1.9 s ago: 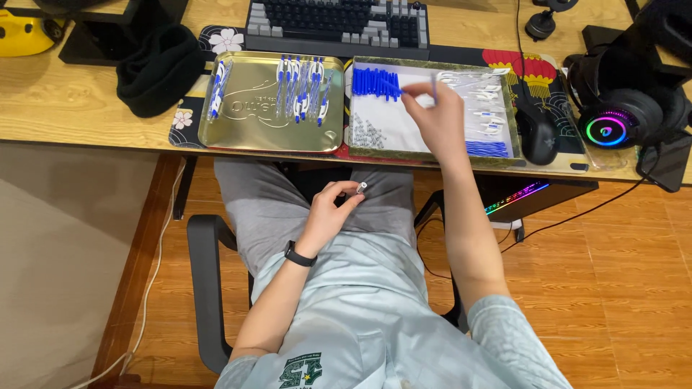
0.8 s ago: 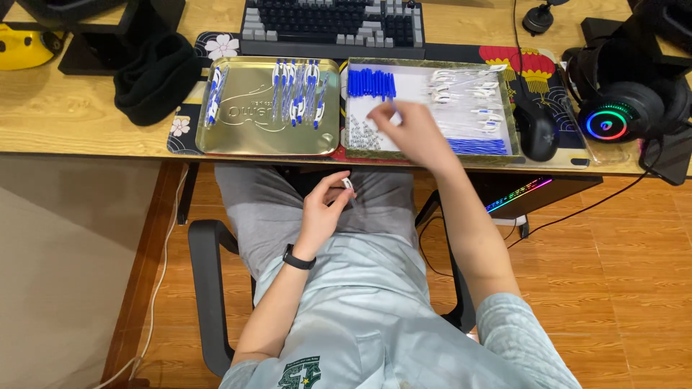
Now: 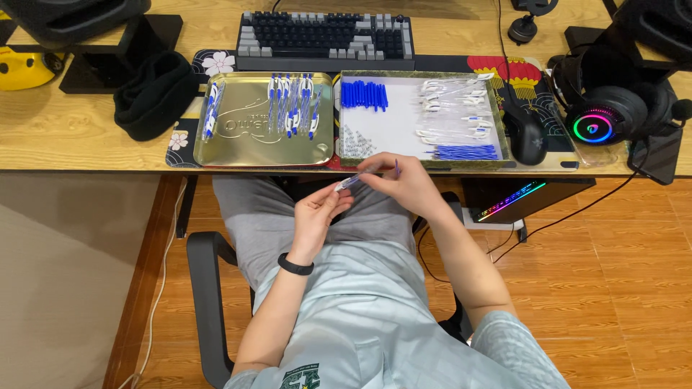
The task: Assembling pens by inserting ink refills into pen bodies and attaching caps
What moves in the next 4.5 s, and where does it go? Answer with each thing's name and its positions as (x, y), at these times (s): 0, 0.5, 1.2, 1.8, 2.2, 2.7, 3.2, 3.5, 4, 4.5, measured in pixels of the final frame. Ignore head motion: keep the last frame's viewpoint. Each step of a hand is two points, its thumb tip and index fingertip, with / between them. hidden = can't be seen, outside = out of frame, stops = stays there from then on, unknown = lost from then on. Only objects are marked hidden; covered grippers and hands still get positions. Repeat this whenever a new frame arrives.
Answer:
thin blue ink refill: (396, 170) (397, 156) (504, 115) (469, 111) (427, 150) (419, 143) (391, 130) (388, 129) (370, 158) (416, 134)
clear pen barrel with white clip: (356, 179) (359, 149) (453, 106) (462, 116) hidden hidden hidden hidden hidden hidden
blue ink refill: hidden (345, 183) (342, 180) (341, 180) (347, 180) (351, 180) (341, 175) (337, 173) (340, 173) (383, 164)
right hand: (362, 177)/(358, 167) (355, 162)/(346, 151) (459, 124)/(451, 114) (459, 129)/(458, 117) (398, 154)/(389, 145) (377, 152)/(372, 146) (387, 152)/(389, 151) (390, 152)/(391, 150) (353, 163)/(345, 158) (390, 140)/(376, 125)

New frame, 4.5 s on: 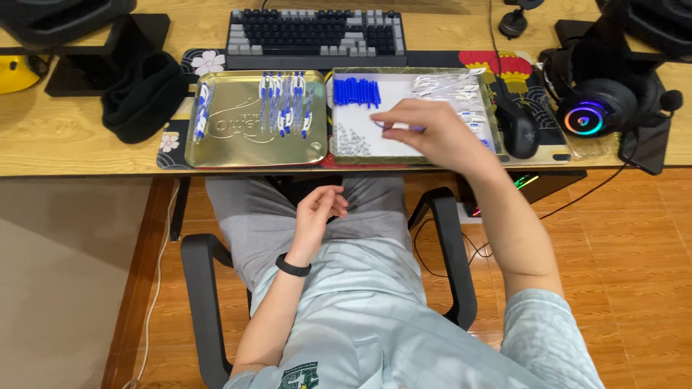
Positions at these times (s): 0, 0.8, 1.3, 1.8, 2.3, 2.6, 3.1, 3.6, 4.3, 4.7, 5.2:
thin blue ink refill: (409, 128) (461, 117) (440, 121) (429, 149) (410, 173) (397, 173) (376, 171) (365, 199) (362, 204) (359, 205) (365, 185)
blue ink refill: (377, 159) (455, 141) hidden hidden hidden hidden hidden hidden hidden hidden hidden
clear pen barrel with white clip: (264, 102) (264, 102) (264, 102) (248, 102) (371, 183) (354, 191) (329, 186) (331, 194) (332, 194) (326, 189) (333, 194)
blue pen plunger: hidden hidden hidden hidden (393, 167) (353, 181) (329, 166) (310, 170) (311, 170) (304, 171) (317, 185)
left hand: (332, 192)/(343, 189) (329, 190)/(343, 191) (260, 125)/(258, 125) (243, 124)/(242, 126) (346, 206)/(349, 198) (345, 200)/(355, 203) (328, 188)/(335, 183) (325, 189)/(328, 182) (326, 189)/(328, 183) (324, 188)/(325, 180) (336, 196)/(332, 188)
right hand: (382, 135)/(368, 120) (458, 130)/(456, 124) (435, 136)/(431, 152) (422, 158)/(411, 154) (374, 171)/(371, 164) (345, 193)/(340, 183) (356, 175)/(345, 177) (338, 192)/(331, 188) (341, 198)/(331, 195) (336, 197)/(331, 192) (342, 190)/(339, 188)

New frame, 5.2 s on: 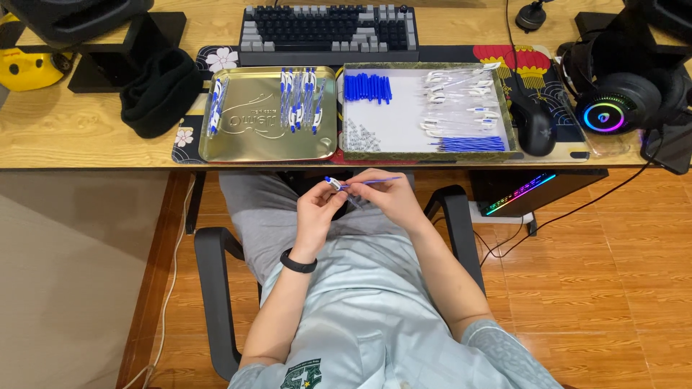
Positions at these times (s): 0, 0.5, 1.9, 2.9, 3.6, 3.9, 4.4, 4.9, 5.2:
thin blue ink refill: (375, 180) (378, 164) (454, 136) (393, 61) (364, 185) (379, 175) (372, 163) (479, 135) (551, 114)
clear pen barrel with white clip: (343, 189) (346, 194) (363, 194) (362, 192) (347, 192) (351, 180) (352, 154) (446, 123) (488, 109)
blue pen plunger: (328, 179) (342, 181) (418, 121) (388, 87) stops
left hand: (346, 192)/(343, 183) (353, 194)/(346, 187) (364, 202)/(365, 194) (363, 202)/(364, 190) (327, 182)/(326, 171) (325, 181)/(328, 173) (352, 194)/(357, 187) (356, 199)/(361, 193) (354, 198)/(360, 191)
right hand: (353, 185)/(349, 183) (375, 174)/(356, 166) (417, 135)/(423, 119) (388, 69)/(385, 79) (359, 195)/(353, 180) (368, 184)/(358, 168) (347, 171)/(346, 162) (425, 140)/(419, 120) (498, 111)/(488, 101)

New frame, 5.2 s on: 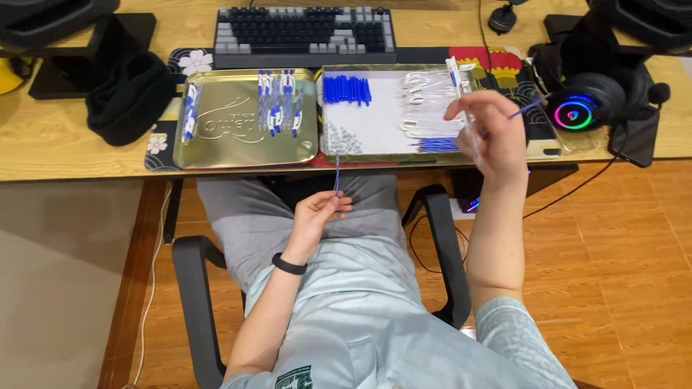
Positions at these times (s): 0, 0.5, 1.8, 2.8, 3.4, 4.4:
thin blue ink refill: (523, 110) (455, 110) (399, 111) (377, 168) (487, 120) (443, 150)
clear pen barrel with white clip: (464, 106) (441, 116) hidden hidden hidden hidden
blue ink refill: (337, 176) (340, 175) (346, 179) (352, 164) (449, 138) hidden
left hand: (337, 198)/(342, 191) (339, 198)/(345, 192) (340, 199)/(346, 193) (343, 203)/(352, 188) (358, 215)/(368, 201) (218, 140)/(218, 130)
right hand: (474, 108)/(464, 99) (449, 114)/(444, 105) (382, 129)/(378, 120) (360, 171)/(351, 167) (472, 127)/(471, 120) (439, 141)/(417, 145)

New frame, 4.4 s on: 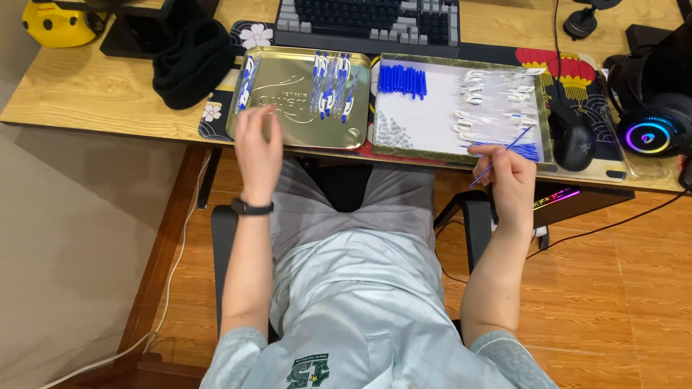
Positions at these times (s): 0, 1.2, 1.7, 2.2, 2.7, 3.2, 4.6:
thin blue ink refill: (501, 157) (472, 154) (471, 156) (405, 172) (405, 167) (378, 190) (390, 167)
clear pen barrel with white clip: (248, 85) (261, 84) (249, 137) (348, 182) (350, 181) (348, 172) (363, 183)
blue pen plunger: hidden hidden (226, 115) (351, 166) (350, 156) (331, 154) (368, 172)
left hand: (272, 117)/(274, 107) (254, 108)/(242, 106) (229, 110)/(228, 113) (352, 174)/(360, 169) (345, 168)/(354, 161) (339, 165)/(344, 158) (370, 184)/(360, 175)
right hand: (499, 147)/(472, 148) (465, 146)/(450, 164) (463, 148)/(444, 162) (396, 167)/(383, 173) (392, 165)/(384, 158) (359, 182)/(353, 178) (384, 174)/(371, 168)

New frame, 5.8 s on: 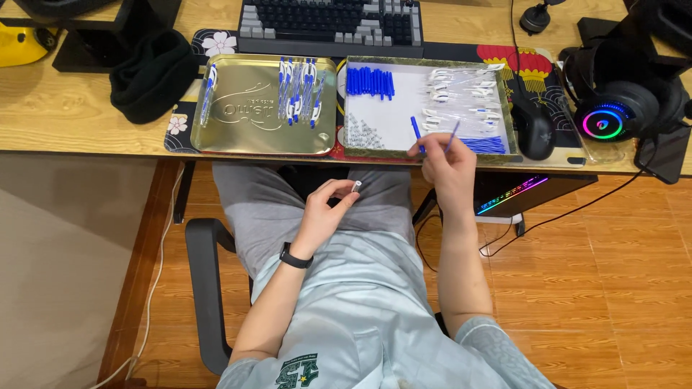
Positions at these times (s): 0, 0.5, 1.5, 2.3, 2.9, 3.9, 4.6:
thin blue ink refill: (452, 135) (395, 60) (381, 86) (396, 163) (406, 128) (485, 92) (395, 149)
clear pen barrel with white clip: (355, 188) (357, 188) (347, 193) (363, 176) (382, 134) (469, 108) hidden
blue pen plunger: (416, 131) (381, 77) (392, 84) stops
left hand: (357, 194)/(356, 184) (357, 195)/(357, 187) (345, 189)/(344, 174) (340, 183)/(342, 172) (354, 195)/(360, 191) stops
right hand: (429, 139)/(421, 142) (381, 84)/(380, 86) (375, 91)/(359, 105) (388, 176)/(380, 168) (377, 143)/(368, 135) (472, 108)/(473, 106) (375, 164)/(369, 154)

